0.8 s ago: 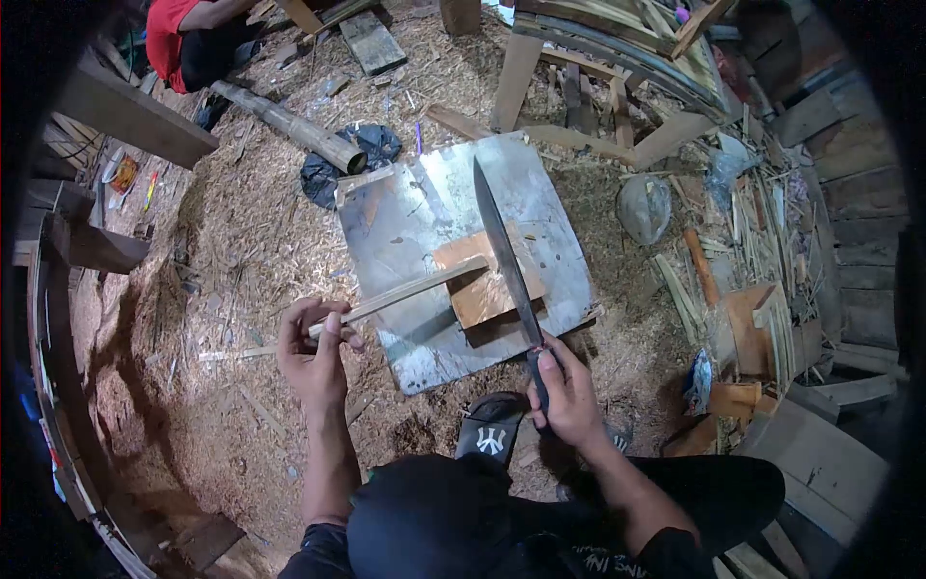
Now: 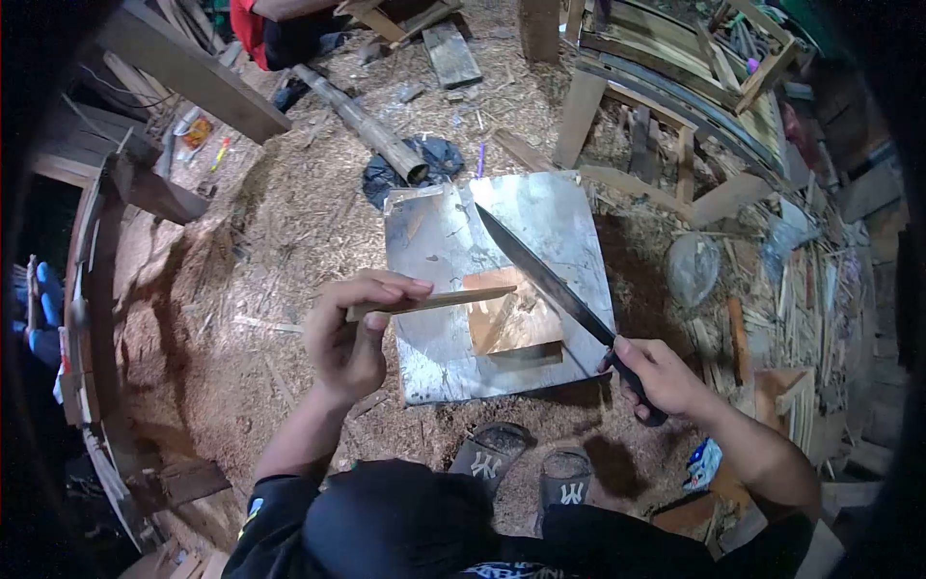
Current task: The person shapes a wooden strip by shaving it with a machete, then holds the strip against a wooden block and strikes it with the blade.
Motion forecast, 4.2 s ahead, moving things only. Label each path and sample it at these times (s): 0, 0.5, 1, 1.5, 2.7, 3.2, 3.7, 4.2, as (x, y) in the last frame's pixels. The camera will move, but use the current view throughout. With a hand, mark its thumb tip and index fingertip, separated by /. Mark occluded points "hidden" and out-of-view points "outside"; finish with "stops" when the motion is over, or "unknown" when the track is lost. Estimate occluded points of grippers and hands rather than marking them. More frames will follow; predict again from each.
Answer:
long machete with black handle: (567, 301) (547, 285) (547, 308) (538, 310) (539, 301) (528, 324) (551, 326) (550, 330)
thin wooden strip: (431, 301) (500, 327) (487, 351) (485, 357) (479, 357) (478, 359) (491, 360) (479, 367)
left hand: (386, 308)/(388, 286) (353, 350)/(437, 366) (367, 374)/(439, 403) (365, 374)/(425, 405) (374, 340)/(413, 380) (373, 337)/(411, 381) (368, 364)/(442, 373) (384, 387)/(416, 418)
right hand: (620, 337)/(611, 370) (594, 345)/(587, 323) (590, 386)/(582, 337) (580, 392)/(568, 349) (577, 398)/(574, 351) (575, 404)/(565, 363) (587, 400)/(581, 354) (588, 400)/(581, 355)

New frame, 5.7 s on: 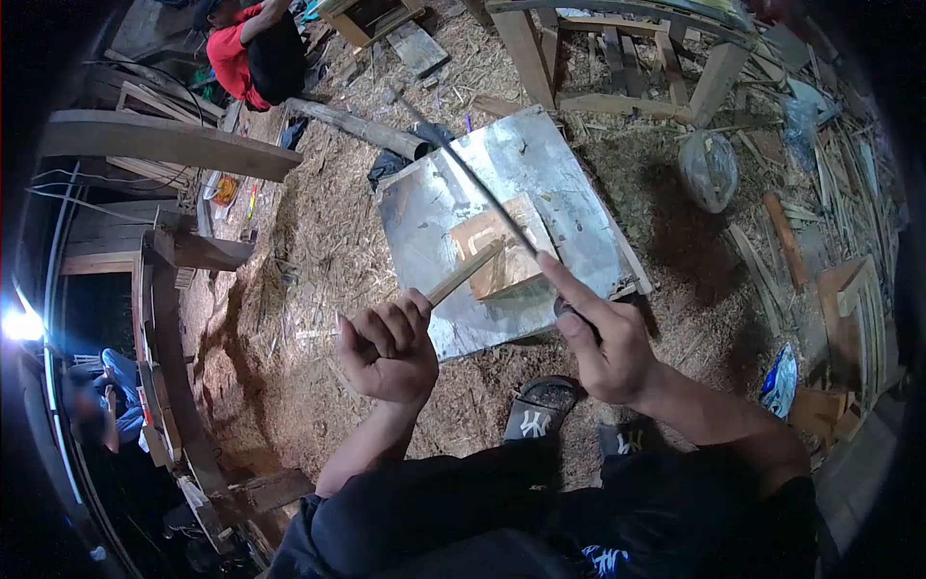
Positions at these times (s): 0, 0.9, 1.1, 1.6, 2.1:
long machete with black handle: (493, 206) (491, 249) (506, 236) (521, 236) (520, 227)
thin wooden strip: (434, 295) (431, 298) (434, 298) (433, 294) (462, 277)
left hand: (334, 316)/(382, 353) (329, 314)/(377, 351) (332, 316)/(380, 354) (328, 312)/(379, 350) (351, 291)/(411, 333)
right hand: (563, 306)/(545, 248) (561, 321)/(540, 278) (569, 317)/(549, 267) (579, 313)/(563, 265) (578, 303)/(559, 254)

